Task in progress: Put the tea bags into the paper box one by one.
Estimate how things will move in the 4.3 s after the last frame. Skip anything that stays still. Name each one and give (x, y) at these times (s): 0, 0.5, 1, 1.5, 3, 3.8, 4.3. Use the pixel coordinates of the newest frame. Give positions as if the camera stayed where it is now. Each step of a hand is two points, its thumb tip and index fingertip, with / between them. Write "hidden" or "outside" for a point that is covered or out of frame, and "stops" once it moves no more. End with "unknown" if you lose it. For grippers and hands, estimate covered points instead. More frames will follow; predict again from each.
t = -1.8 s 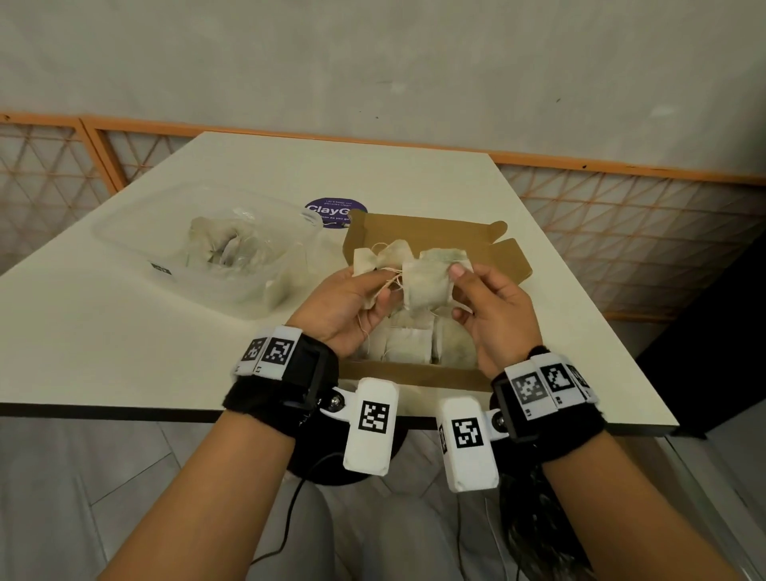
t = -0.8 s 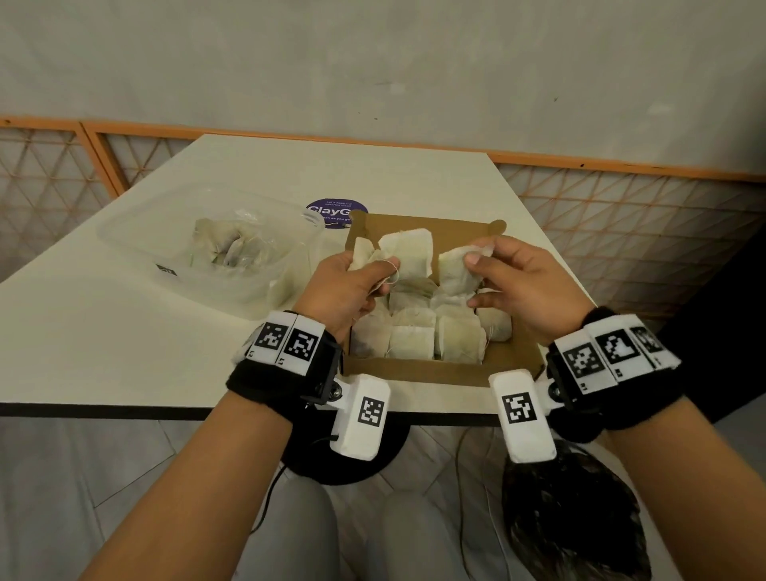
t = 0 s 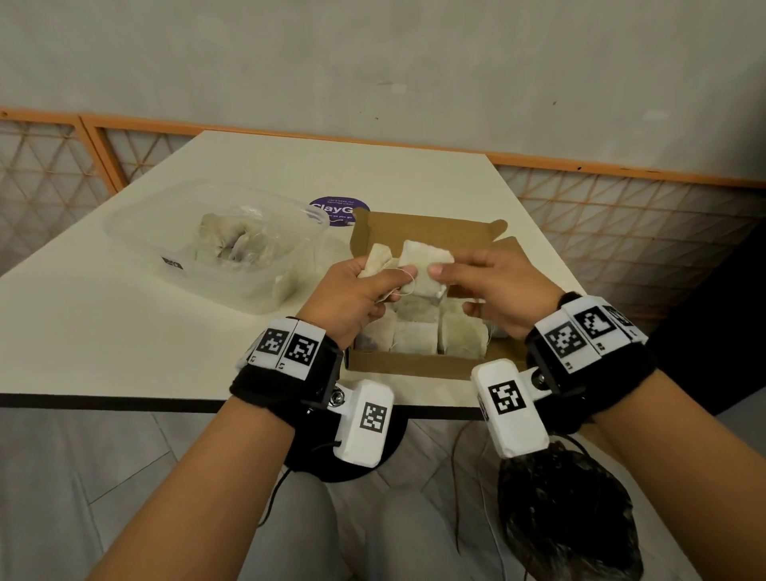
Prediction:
white tea bag: (425, 268) (420, 331) stops
white tea bag: (378, 259) (359, 260) (365, 260) (387, 270) (500, 316) (513, 318) (499, 321)
white tea bag: hidden hidden hidden hidden (413, 283) (392, 284) (394, 281)
left hand: (411, 269)/(407, 269) (365, 238)/(370, 242) (378, 246)/(375, 240) (373, 239)/(405, 252) (413, 290)/(433, 263) (403, 279)/(426, 261) (403, 274)/(425, 260)
right hand: (429, 268)/(430, 266) (425, 332)/(430, 326) (424, 329)/(431, 311) (420, 291)/(422, 297) (471, 278)/(470, 238) (508, 306)/(510, 298) (497, 310)/(508, 303)

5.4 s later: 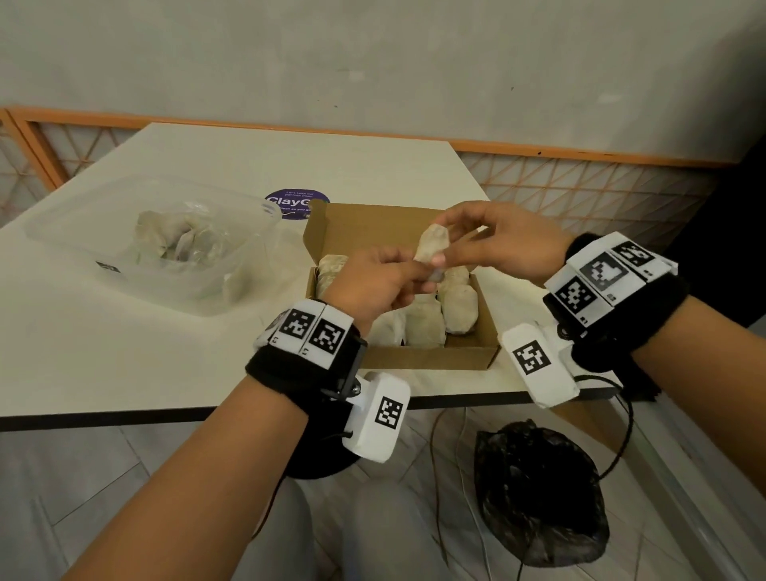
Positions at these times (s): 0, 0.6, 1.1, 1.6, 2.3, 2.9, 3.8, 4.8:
clear plastic container: (156, 243) (156, 243) (156, 243) (156, 243) (172, 246) (194, 265) (184, 260) (184, 260)
clear plastic bag: (182, 241) (182, 241) (182, 241) (182, 241) (182, 241) (210, 249) (217, 254) (219, 248)
white tea bag: (431, 248) (460, 324) (459, 324) (453, 323) hidden hidden hidden hidden
bunch of white tea bags: hidden hidden hidden hidden hidden hidden (223, 262) (236, 245)
left hand: (432, 269)/(430, 265) (322, 292)/(326, 247) (308, 303)/(320, 259) (311, 290)/(315, 252) (117, 183)/(111, 169) (191, 242)/(191, 254) (183, 269)/(212, 247) (175, 265)/(216, 232)
right hand: (428, 258)/(428, 236) (455, 318)/(458, 311) (466, 313)/(458, 309) (435, 301)/(424, 290) (219, 269)/(198, 269) (179, 262)/(215, 238) (205, 239)/(213, 236) (205, 263)/(235, 259)

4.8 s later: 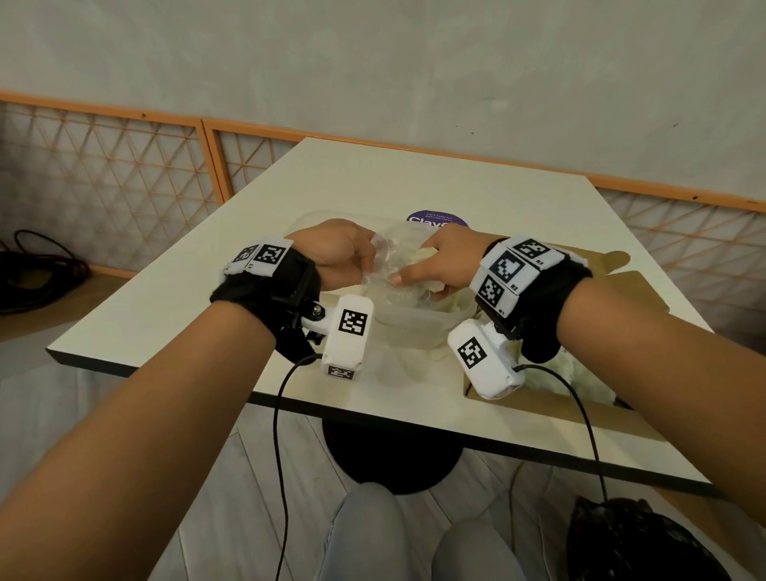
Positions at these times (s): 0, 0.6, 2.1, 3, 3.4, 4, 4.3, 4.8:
clear plastic bag: (401, 266) (409, 282) (421, 276) stops
bunch of white tea bags: (415, 266) (443, 228) (551, 302) (532, 302) (530, 302) (558, 314) (537, 303) (543, 305)
white tea bag: hidden hidden hidden (657, 387) (642, 382) hidden hidden hidden
white tea bag: hidden hidden hidden hidden hidden (593, 302) (617, 297) (616, 303)
left hand: (360, 276)/(393, 249) (365, 274)/(392, 251) (557, 274)/(574, 286) (539, 270)/(556, 275) (534, 265)/(550, 275) (592, 313)/(591, 306) (554, 285)/(564, 287) (545, 294)/(560, 295)
right hand: (389, 279)/(410, 278) (438, 225)/(439, 228) (558, 301)/(550, 252) (658, 364)/(655, 363) (635, 322)/(640, 328) (596, 308)/(599, 313) (617, 308)/(635, 308) (613, 311)/(638, 322)

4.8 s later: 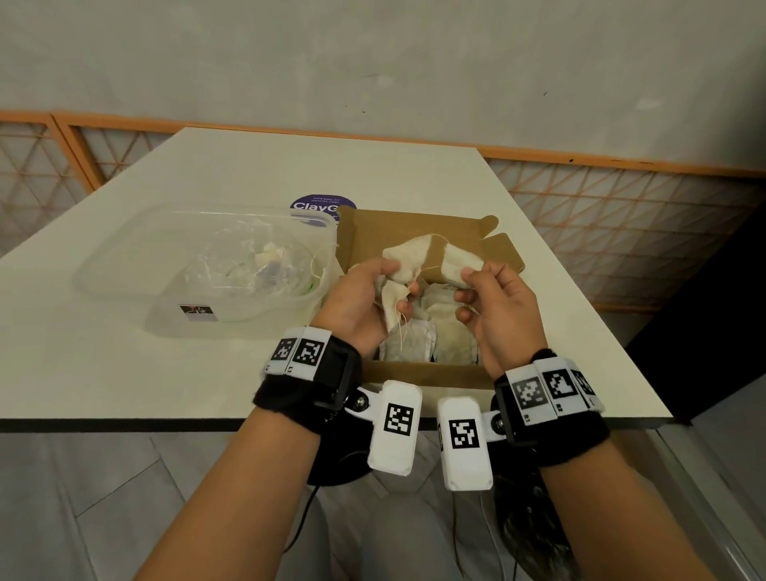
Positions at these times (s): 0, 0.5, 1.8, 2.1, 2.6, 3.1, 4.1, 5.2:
bunch of white tea bags: (401, 276) (405, 266) (413, 289) (403, 296) (398, 293) (398, 291) (394, 268) (395, 276)
white tea bag: (461, 265) (451, 271) (498, 342) (498, 342) (498, 342) hidden hidden hidden
white tea bag: hidden hidden (436, 271) (443, 260) (506, 300) (498, 339) hidden (494, 338)
left hand: (401, 265)/(414, 264) (423, 272)/(415, 261) (429, 260)/(439, 270) (428, 251)/(440, 272) (415, 249)/(419, 265) (414, 246)/(415, 260) (393, 259)/(417, 261) (407, 246)/(420, 249)
right hand: (461, 272)/(477, 280) (459, 275)/(469, 269) (449, 287)/(445, 237) (462, 249)/(459, 241) (505, 298)/(499, 288) (491, 338)/(477, 311) (381, 289)/(411, 318) (416, 255)/(415, 250)

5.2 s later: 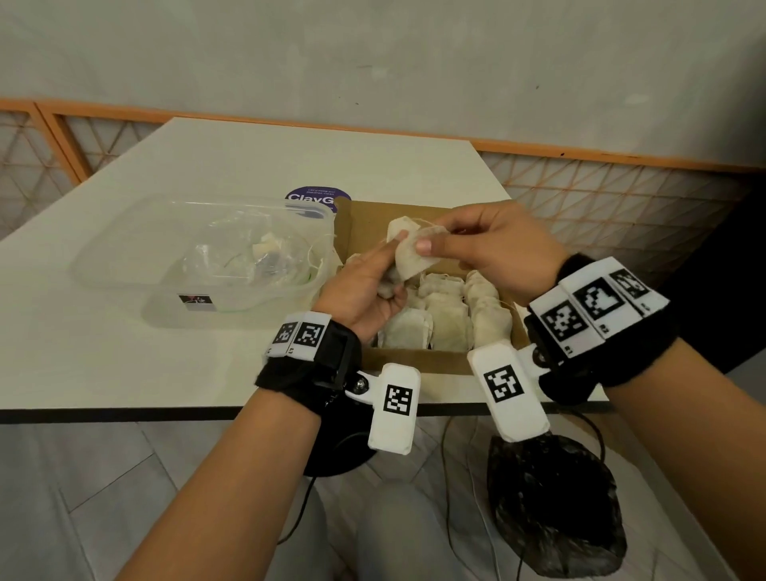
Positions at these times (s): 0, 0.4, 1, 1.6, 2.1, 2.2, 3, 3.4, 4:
white tea bag: (418, 250) (421, 242) (434, 237) (432, 257) (421, 254) (425, 251) (500, 328) (510, 331) (496, 330)
left hand: (405, 237)/(417, 239) (409, 242)/(416, 246) (408, 245)/(413, 251) (423, 252)/(422, 253) (416, 240)/(425, 255) (414, 237)/(425, 253) (406, 240)/(406, 250) stops
right hand: (415, 244)/(414, 239) (419, 233)/(421, 230) (440, 210)/(434, 210) (427, 230)/(431, 221) (431, 238)/(425, 227) (445, 227)/(442, 222) (485, 320)/(475, 309) (496, 322)/(479, 310) (493, 325)/(492, 302)

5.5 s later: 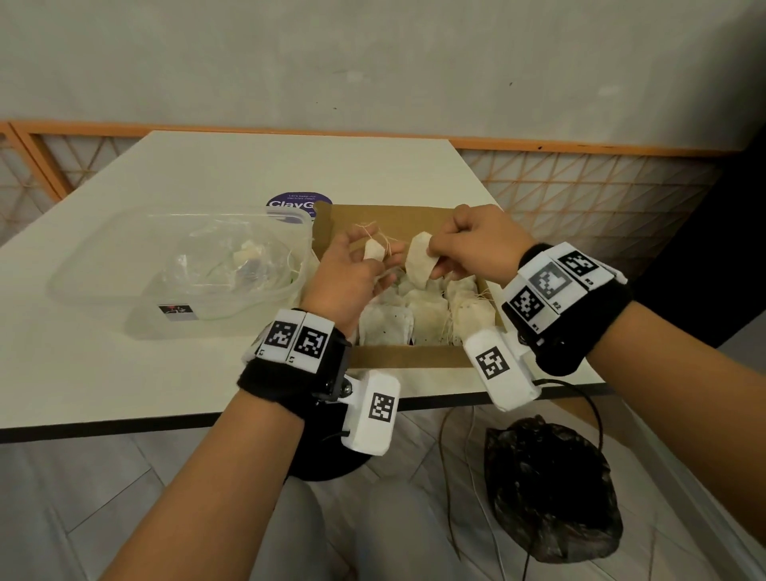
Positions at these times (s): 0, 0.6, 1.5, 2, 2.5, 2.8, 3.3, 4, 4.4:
white tea bag: (420, 260) (411, 255) (411, 250) (406, 241) (371, 275) (343, 320) stops
left hand: (381, 266)/(378, 229) (410, 256)/(398, 219) (398, 249)/(392, 254) (399, 247)/(397, 249) (313, 268)/(314, 254) (317, 309)/(321, 265) (316, 304)/(322, 266) (270, 276)/(288, 261) (307, 270)/(346, 292)
right hand: (427, 248)/(436, 247) (406, 252)/(414, 255) (424, 237)/(424, 234) (416, 209)/(404, 226) (379, 273)/(384, 263) (350, 324)/(354, 307) (351, 330)/(349, 301) (449, 258)/(438, 240) (503, 281)/(469, 289)

